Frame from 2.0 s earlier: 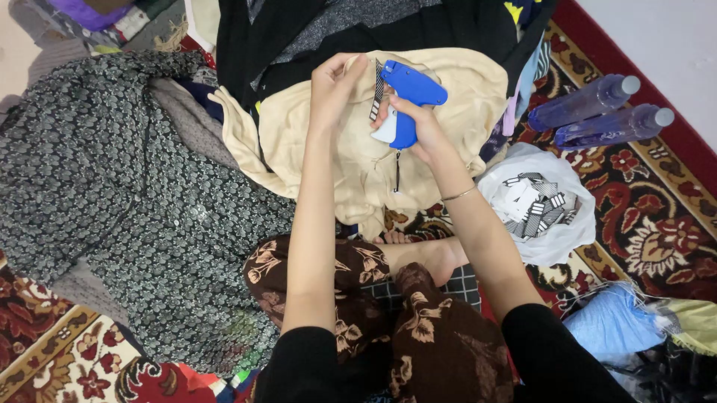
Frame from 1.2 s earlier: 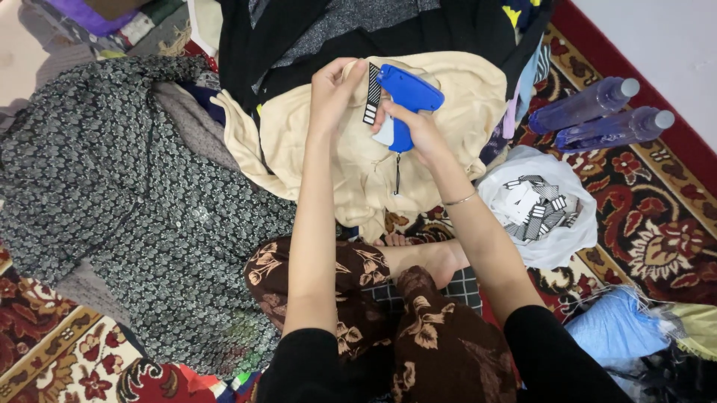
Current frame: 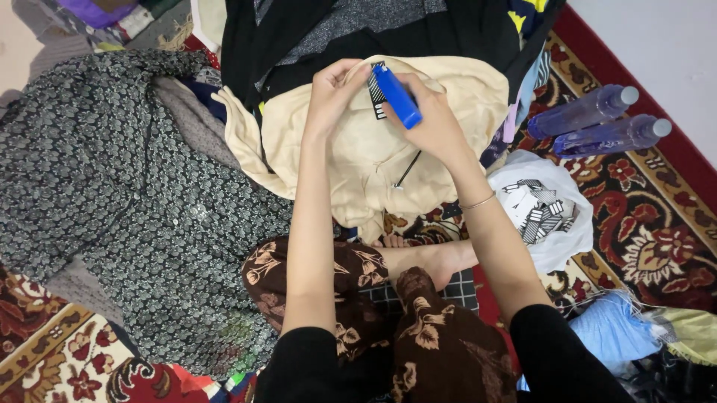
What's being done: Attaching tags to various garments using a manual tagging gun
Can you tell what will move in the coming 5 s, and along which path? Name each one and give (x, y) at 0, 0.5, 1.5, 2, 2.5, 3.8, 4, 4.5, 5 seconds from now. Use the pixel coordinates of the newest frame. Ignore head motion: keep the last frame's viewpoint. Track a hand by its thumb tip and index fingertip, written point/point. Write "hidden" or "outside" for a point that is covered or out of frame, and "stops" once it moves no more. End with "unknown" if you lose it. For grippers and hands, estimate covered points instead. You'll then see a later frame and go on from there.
right hand: (384, 109)/(389, 80) (382, 103)/(397, 90) (381, 106)/(390, 97) (378, 104)/(378, 102) (376, 104)/(375, 93) (381, 101)/(382, 108) (381, 100)/(382, 110) (378, 101)/(381, 103) (383, 108)/(390, 118)

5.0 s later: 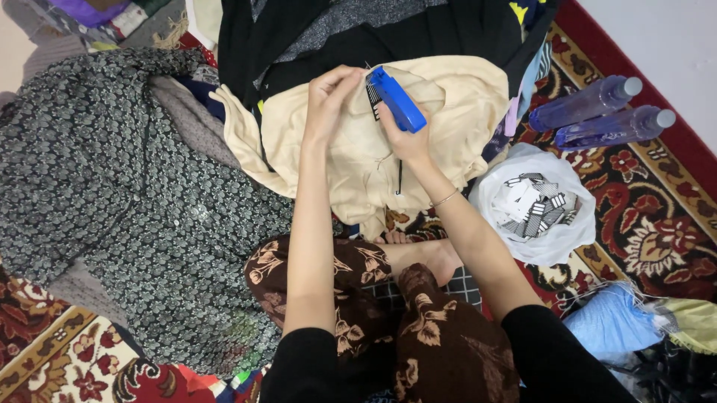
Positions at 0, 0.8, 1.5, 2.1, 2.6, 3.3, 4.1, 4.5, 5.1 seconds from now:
blue tagging gun: (398, 101) (400, 109) (411, 98) (411, 97) (410, 97) (409, 100) (431, 103) (499, 92) (480, 73)
left hand: (360, 75)/(369, 73) (363, 79)/(364, 76) (355, 70)/(366, 58) (375, 78)/(377, 68) (370, 74)/(373, 75) (370, 74)/(372, 75) (366, 69)/(369, 66) (368, 69)/(347, 34) (306, 104)/(285, 72)
right hand: (381, 104)/(389, 114) (384, 111)/(384, 111) (398, 99)/(388, 105) (397, 95)/(386, 104) (397, 98)/(386, 106) (396, 101)/(385, 108) (421, 111)/(405, 103) (465, 97)/(472, 91) (460, 87)/(482, 56)

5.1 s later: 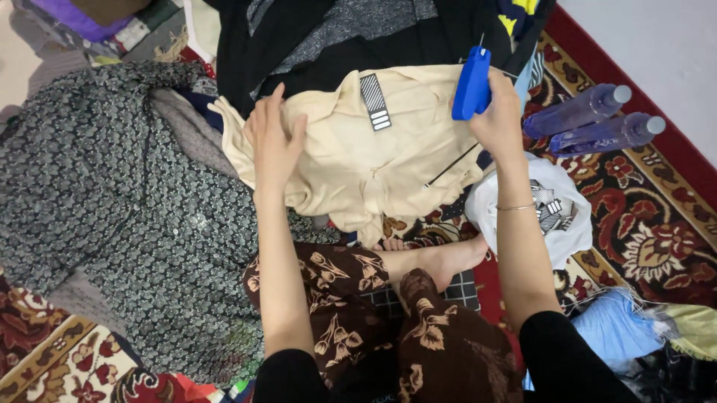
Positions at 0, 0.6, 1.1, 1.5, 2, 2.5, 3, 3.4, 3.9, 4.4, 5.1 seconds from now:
blue tagging gun: (472, 84) (475, 92) (501, 108) (496, 135) (426, 132) (265, 149) (153, 170) (114, 128) outside (30, 68) (105, 172)
cream cardigan: (375, 149) (368, 156) (377, 165) (372, 177) (319, 206) (233, 250) (162, 280) (161, 245) (103, 204) (122, 192) (123, 202)
black and white striped tag: (375, 102) (374, 100) (383, 114) (382, 131) (309, 157) (196, 219) (92, 266) (84, 226) outside (18, 141) (28, 146)
left hand: (302, 116)/(282, 85) (282, 132)/(281, 143) (331, 185)/(304, 170) (309, 163)/(307, 146) (220, 191)/(204, 170) (132, 279)/(122, 261) (42, 341)/(22, 333) (28, 298)/(2, 295) outside outside (4, 258)/outside
right hand: (453, 98)/(474, 68) (464, 112)/(478, 103) (473, 109)/(490, 95) (467, 133)/(459, 128) (396, 141)/(390, 123) (246, 171)/(248, 155) (137, 194)/(128, 177) (99, 155)/(98, 135) outside (25, 86)/(21, 75) (123, 187)/(101, 167)

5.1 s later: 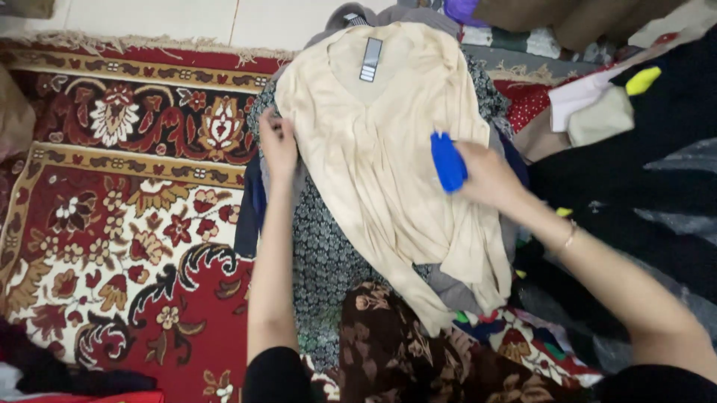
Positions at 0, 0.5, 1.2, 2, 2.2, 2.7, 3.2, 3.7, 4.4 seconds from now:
blue tagging gun: (448, 161) (441, 253) (422, 294) (388, 313) (399, 316) (393, 306) (406, 253) (452, 252) (474, 233)
cream cardigan: (387, 162) (399, 169) (415, 206) (392, 240) (392, 243) (387, 232) (408, 227) (411, 200) (407, 190)
left hand: (284, 122)/(271, 109) (363, 224)/(353, 225) (352, 248)/(356, 245) (324, 271)/(351, 259) (329, 273)/(340, 250) (335, 285)/(326, 271) (379, 287)/(380, 279) (365, 217)/(358, 205) (349, 203)/(354, 202)
right hand: (447, 183)/(449, 154) (438, 276)/(447, 255) (421, 312)/(428, 300) (361, 327)/(365, 305) (373, 325)/(372, 304) (367, 325)/(376, 311) (373, 268)/(386, 259) (418, 247)/(432, 247) (440, 228)/(454, 226)

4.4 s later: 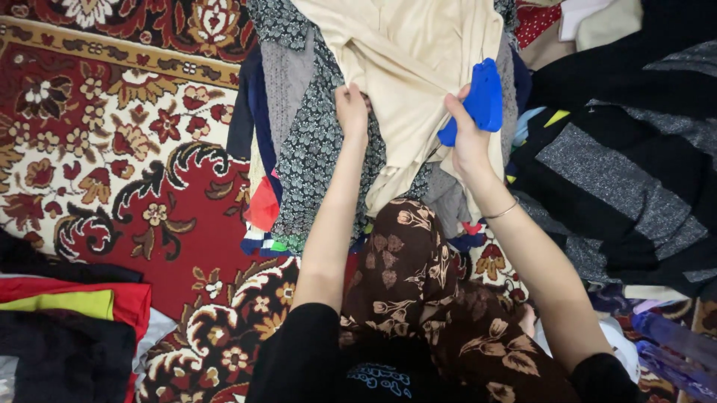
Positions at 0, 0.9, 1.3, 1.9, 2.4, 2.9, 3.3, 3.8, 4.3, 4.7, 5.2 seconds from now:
blue tagging gun: (481, 100) (404, 117) (382, 132) (381, 155) (379, 162) (417, 154) (454, 139) (436, 152) (432, 159) (428, 171) (426, 186)
cream cardigan: (417, 65) (408, 77) (387, 71) (382, 87) (384, 99) (386, 110) (389, 100) (396, 75) (399, 76) (396, 83) (396, 91)
left hand: (353, 86)/(357, 89) (283, 102)/(283, 84) (313, 148)/(311, 130) (320, 148)/(327, 150) (325, 153)/(332, 154) (335, 166)/(327, 150) (394, 136)/(393, 122) (379, 106)/(374, 104) (411, 91)/(398, 90) (399, 83)/(394, 96) (387, 60)/(390, 67)
right hand: (448, 95)/(462, 94) (376, 130)/(383, 124) (354, 144)/(364, 138) (359, 172)/(364, 162) (385, 180)/(388, 166) (395, 176)/(405, 165) (432, 153)/(444, 139) (445, 170)/(445, 150) (437, 177)/(440, 162) (438, 182)/(433, 162) (431, 204)/(427, 185)

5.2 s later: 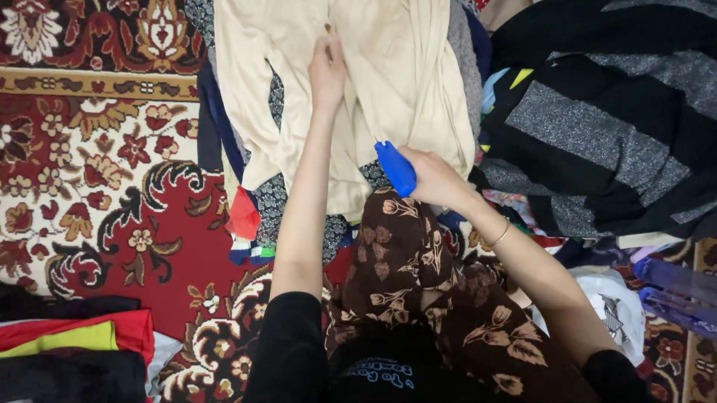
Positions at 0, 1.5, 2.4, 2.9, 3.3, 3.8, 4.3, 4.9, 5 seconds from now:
blue tagging gun: (395, 168) (410, 153) (429, 135) (489, 118) (430, 137) (553, 106) (567, 113) (476, 145) (471, 145)
cream cardigan: (347, 73) (352, 97) (353, 96) (355, 93) (356, 75) (374, 58) (387, 55) (362, 76) (361, 73)
left hand: (334, 41)/(340, 48) (351, 137)/(351, 130) (405, 153)/(397, 145) (410, 146)/(407, 148) (408, 106)/(411, 104) (459, 33)/(447, 43) (456, 19)/(457, 12) (453, 104)/(444, 91) (447, 105)/(449, 88)
right hand: (404, 185)/(396, 166) (388, 172)/(404, 156) (409, 154)/(415, 138) (466, 123)/(481, 115) (426, 142)/(435, 131) (520, 103)/(534, 98) (532, 103)/(546, 103) (460, 150)/(477, 133) (457, 152)/(472, 142)

